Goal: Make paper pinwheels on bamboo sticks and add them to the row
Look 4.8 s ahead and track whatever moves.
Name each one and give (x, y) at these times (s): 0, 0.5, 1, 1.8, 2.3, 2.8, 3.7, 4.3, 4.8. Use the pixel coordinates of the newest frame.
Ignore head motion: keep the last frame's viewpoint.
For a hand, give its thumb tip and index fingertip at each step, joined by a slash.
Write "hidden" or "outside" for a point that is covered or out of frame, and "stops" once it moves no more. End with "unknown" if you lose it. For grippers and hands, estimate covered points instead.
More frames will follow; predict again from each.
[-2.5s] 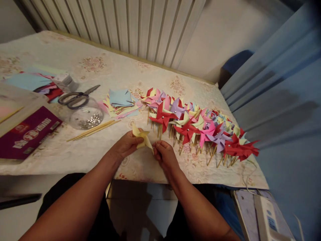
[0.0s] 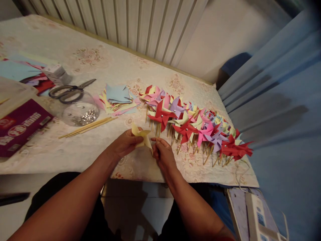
short bamboo stick: (152, 145) (152, 146) (153, 147) (153, 146) (153, 147) (156, 149) (157, 152) (163, 155) (161, 155)
right hand: (156, 141)/(153, 140) (156, 141)/(153, 142) (156, 142)/(153, 142) (155, 143)/(154, 141) (155, 144)/(154, 141) (156, 147)/(155, 141) (161, 145)/(158, 146) (166, 153)/(166, 154) (164, 162)/(160, 159)

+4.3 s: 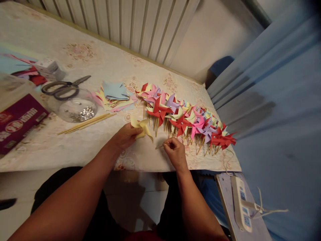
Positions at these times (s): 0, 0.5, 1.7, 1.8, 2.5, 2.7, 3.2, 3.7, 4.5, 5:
short bamboo stick: (161, 146) (159, 148) (166, 134) (166, 134) (167, 134) (167, 134) (167, 132) (166, 133) stops
right hand: (164, 144)/(164, 145) (162, 153)/(158, 151) (167, 134)/(165, 133) (167, 133)/(166, 135) (167, 134)/(166, 137) (167, 134)/(167, 138) (166, 134)/(164, 131) (166, 134)/(164, 133) (165, 134)/(163, 134) (163, 135)/(162, 134)

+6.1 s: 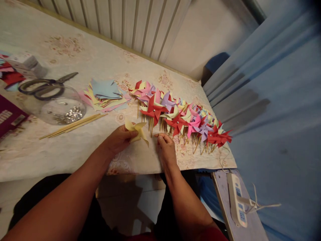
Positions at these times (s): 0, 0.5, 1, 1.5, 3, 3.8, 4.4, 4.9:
yellow paper pinwheel: (137, 129) (137, 129) (136, 129) (136, 130) (141, 132) (145, 140) (145, 143) (138, 145)
short bamboo stick: (157, 136) (153, 142) (151, 148) (149, 146) (162, 138) (158, 149) (155, 156) (146, 161)
left hand: (140, 134)/(140, 131) (139, 133)/(140, 131) (138, 133)/(138, 131) (138, 134)/(138, 131) (143, 137)/(144, 133) (147, 144)/(147, 141) (147, 145)/(145, 143) (138, 145)/(136, 144)
right hand: (158, 136)/(156, 136) (156, 142)/(157, 141) (157, 149)/(152, 147) (153, 148)/(149, 148) (161, 138)/(161, 138) (156, 143)/(156, 139) (153, 146)/(155, 144) (146, 148)/(148, 148)

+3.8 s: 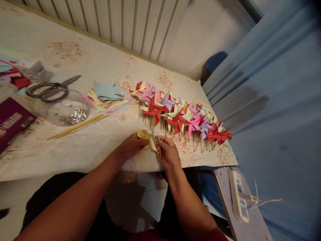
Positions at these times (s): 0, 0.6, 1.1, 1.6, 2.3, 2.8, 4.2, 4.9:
yellow paper pinwheel: (147, 138) (147, 141) (141, 143) (137, 146) (137, 147) (137, 147) (139, 145) (140, 144)
short bamboo stick: (160, 147) (157, 153) (149, 157) (143, 155) (142, 155) (143, 154) (144, 160) (146, 157)
left hand: (150, 142)/(149, 140) (149, 143)/(147, 142) (141, 142)/(139, 142) (134, 145)/(135, 145) (136, 145)/(136, 145) (138, 144)/(138, 144) (139, 143)/(138, 144) (141, 142)/(140, 142)
right hand: (158, 141)/(157, 138) (155, 143)/(157, 142) (148, 145)/(150, 145) (141, 148)/(144, 149) (141, 148)/(144, 149) (142, 147)/(144, 149) (143, 148)/(146, 148) (142, 147)/(147, 147)

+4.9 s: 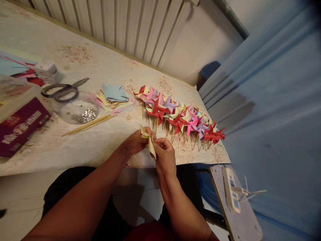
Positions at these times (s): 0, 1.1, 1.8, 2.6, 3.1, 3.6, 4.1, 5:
yellow paper pinwheel: (149, 140) (149, 138) (149, 139) (149, 138) (148, 131) (153, 129) stops
short bamboo stick: (154, 151) (154, 150) (154, 151) (155, 150) (152, 143) (157, 140) stops
left hand: (151, 138)/(148, 138) (151, 140)/(151, 137) (151, 138)/(149, 137) (153, 139)/(149, 138) (150, 132)/(150, 127) (152, 133)/(153, 129) (153, 138)/(151, 137) (153, 140)/(150, 141)
right hand: (151, 142)/(155, 143) (151, 142)/(155, 144) (151, 143)/(154, 144) (152, 142)/(154, 144) (153, 146)/(154, 146) (158, 143)/(158, 143) stops

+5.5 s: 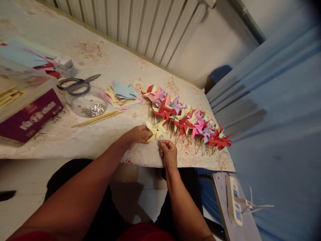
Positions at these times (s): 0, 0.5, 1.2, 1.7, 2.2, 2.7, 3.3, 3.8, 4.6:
left hand: (154, 135)/(154, 132) (150, 125)/(148, 126) (152, 133)/(149, 134) (157, 138)/(156, 137) (157, 139)/(156, 137) (152, 126)/(150, 129) (151, 129)/(149, 129) (154, 134)/(150, 134) (147, 135)/(146, 136)

